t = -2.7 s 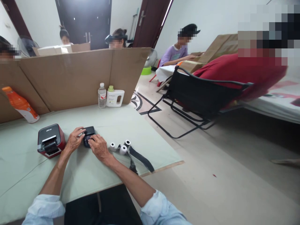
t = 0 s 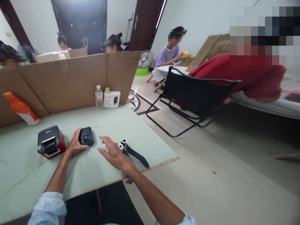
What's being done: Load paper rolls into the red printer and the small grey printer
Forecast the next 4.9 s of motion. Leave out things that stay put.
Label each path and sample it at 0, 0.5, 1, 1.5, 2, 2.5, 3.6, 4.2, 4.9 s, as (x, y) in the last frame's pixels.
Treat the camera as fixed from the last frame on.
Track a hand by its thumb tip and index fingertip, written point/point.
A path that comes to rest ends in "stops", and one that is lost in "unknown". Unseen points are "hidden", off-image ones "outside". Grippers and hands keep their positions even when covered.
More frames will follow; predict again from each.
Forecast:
small grey printer: (87, 137) (86, 137) (87, 137) (87, 137) (88, 136) (88, 136) (88, 136) (89, 136) (116, 125)
left hand: (88, 147)/(81, 128) (88, 147)/(81, 129) (88, 147)/(81, 129) (89, 147)/(81, 129) (93, 168)/(90, 153) (94, 173)/(94, 157) (84, 157)/(79, 137) (87, 146)/(86, 125) (116, 135)/(114, 116)
right hand: (100, 148)/(97, 137) (91, 153)/(94, 139) (93, 152)/(94, 139) (92, 165)/(93, 149) (145, 151)/(146, 141) (148, 156)/(147, 146) (142, 150)/(141, 143) (140, 146)/(138, 142) (141, 148)/(139, 143)

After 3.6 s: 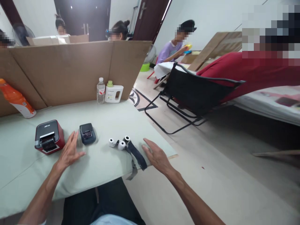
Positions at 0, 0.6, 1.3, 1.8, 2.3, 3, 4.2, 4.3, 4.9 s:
small grey printer: (88, 134) (89, 131) (118, 120) (116, 122) stops
red printer with black lid: (49, 137) (49, 137) (49, 137) (49, 137) (49, 141) (49, 138) (84, 133) stops
left hand: (84, 152)/(78, 132) (87, 141)/(86, 119) (117, 130)/(116, 111) (84, 134)/(81, 118) (40, 143)/(40, 139) (45, 140)/(44, 134) (77, 144)/(75, 132) (78, 145)/(76, 133) (77, 143)/(76, 136)
right hand: (143, 146)/(142, 139) (141, 143)/(138, 138) (142, 144)/(139, 139) (141, 149)/(139, 144) (120, 139)/(120, 128) (51, 159)/(54, 135) (92, 147)/(92, 129) (92, 147)/(92, 129) (90, 145)/(92, 130)

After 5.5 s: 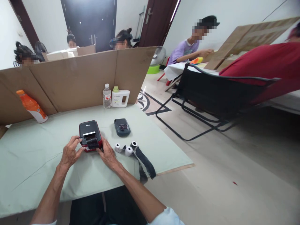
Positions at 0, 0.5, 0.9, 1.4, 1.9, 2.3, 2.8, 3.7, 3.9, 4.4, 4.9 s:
red printer with black lid: (90, 136) (90, 136) (91, 136) (91, 136) (92, 130) stops
paper roll wrapped in black strip: hidden (90, 137) (90, 137) (90, 135) (99, 124) (138, 133) (139, 130) (139, 137) stops
left hand: (84, 146)/(83, 141) (83, 146)/(83, 141) (84, 146)/(86, 136) (84, 135)/(91, 132) (98, 122)/(99, 124) (131, 131)/(133, 129) (137, 130)/(142, 130) (120, 145)/(121, 138) (120, 146)/(122, 142) (118, 143)/(119, 139) (128, 149)/(131, 143)
right hand: (97, 148)/(99, 135) (97, 148)/(99, 135) (97, 148)/(99, 135) (97, 148)/(99, 134) (101, 137)/(104, 122) (134, 129)/(133, 133) (165, 134)/(162, 137) (163, 161)/(164, 152) (165, 161)/(167, 151) (164, 158)/(164, 151) (152, 162)/(150, 159)

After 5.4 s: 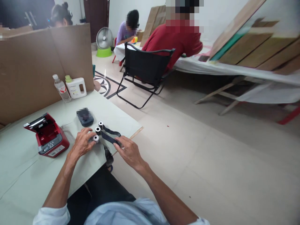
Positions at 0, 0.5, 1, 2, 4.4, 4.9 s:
white paper roll with dark tail: (96, 139) (97, 139) (91, 151) (77, 165) (75, 159) (75, 161)
left hand: (94, 141)/(97, 137) (96, 142)/(98, 138) (88, 159)/(89, 151) (76, 180)/(72, 154) unknown
right hand: (115, 143)/(112, 140) (113, 149)/(111, 139) (94, 149)/(90, 150) (74, 168)/(75, 169) (74, 169)/(77, 163) (71, 166)/(76, 164)

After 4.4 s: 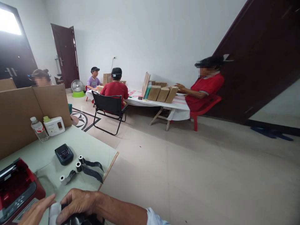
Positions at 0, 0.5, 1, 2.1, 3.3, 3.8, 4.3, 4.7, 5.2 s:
white paper roll with dark tail: (55, 214) (53, 217) outside outside outside outside (41, 212) (32, 218) (11, 215)
right hand: outside/(57, 219) (49, 223)/(55, 221) outside outside outside outside (38, 212)/(40, 216) (32, 223)/outside outside

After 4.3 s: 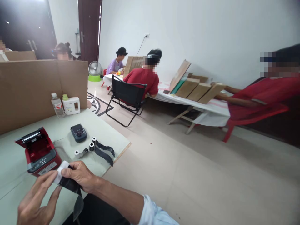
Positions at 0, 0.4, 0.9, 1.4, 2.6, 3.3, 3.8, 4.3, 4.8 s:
red printer with black lid: (41, 155) (41, 155) (41, 155) (41, 155) (40, 161) (38, 164) (39, 163) (36, 162) (37, 159)
white paper roll with dark tail: (61, 173) (54, 175) (37, 169) (41, 157) (40, 161) (40, 163) hidden hidden hidden
left hand: (55, 187)/(59, 175) (46, 186)/(53, 174) (28, 176)/(37, 167) (34, 161)/(39, 154) (26, 153)/(22, 142) (32, 174)/(28, 155) (36, 181)/(32, 162) (33, 177)/(28, 161) (33, 174)/(27, 159)
right hand: (60, 172)/(60, 175) (55, 179)/(51, 183) (47, 185)/(48, 186) (46, 178)/(49, 164) (49, 186)/(44, 176) (48, 188)/(43, 180) (50, 191)/(45, 179) (49, 165)/(48, 151) (48, 163)/(48, 148)

